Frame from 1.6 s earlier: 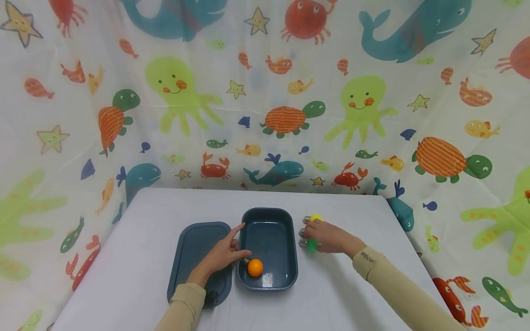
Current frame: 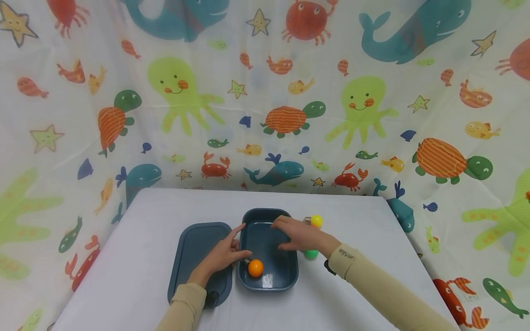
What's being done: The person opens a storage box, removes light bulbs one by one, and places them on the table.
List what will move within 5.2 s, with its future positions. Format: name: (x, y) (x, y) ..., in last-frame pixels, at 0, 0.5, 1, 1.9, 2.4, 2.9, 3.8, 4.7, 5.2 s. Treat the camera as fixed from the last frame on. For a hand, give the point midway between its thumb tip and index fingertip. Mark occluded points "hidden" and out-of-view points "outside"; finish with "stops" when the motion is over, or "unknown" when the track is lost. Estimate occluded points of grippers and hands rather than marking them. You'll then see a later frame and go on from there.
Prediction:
orange light bulb: (255, 268) (255, 268) (255, 268) (254, 267) (255, 266) (261, 259) (272, 246) (288, 235) (301, 233)
right hand: (270, 241) (260, 252) (254, 260) (250, 269) (249, 271) (257, 264) (268, 250) (285, 239) (297, 237)

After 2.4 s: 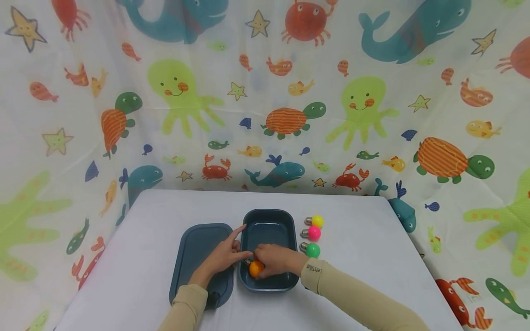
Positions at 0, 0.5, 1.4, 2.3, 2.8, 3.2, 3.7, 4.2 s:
orange light bulb: (256, 268) (263, 260) (273, 247) (289, 236) (302, 234) (310, 238) (310, 252) (313, 258)
right hand: (250, 272) (258, 265) (269, 251) (286, 240) (298, 238) (306, 242) (307, 256) (309, 261)

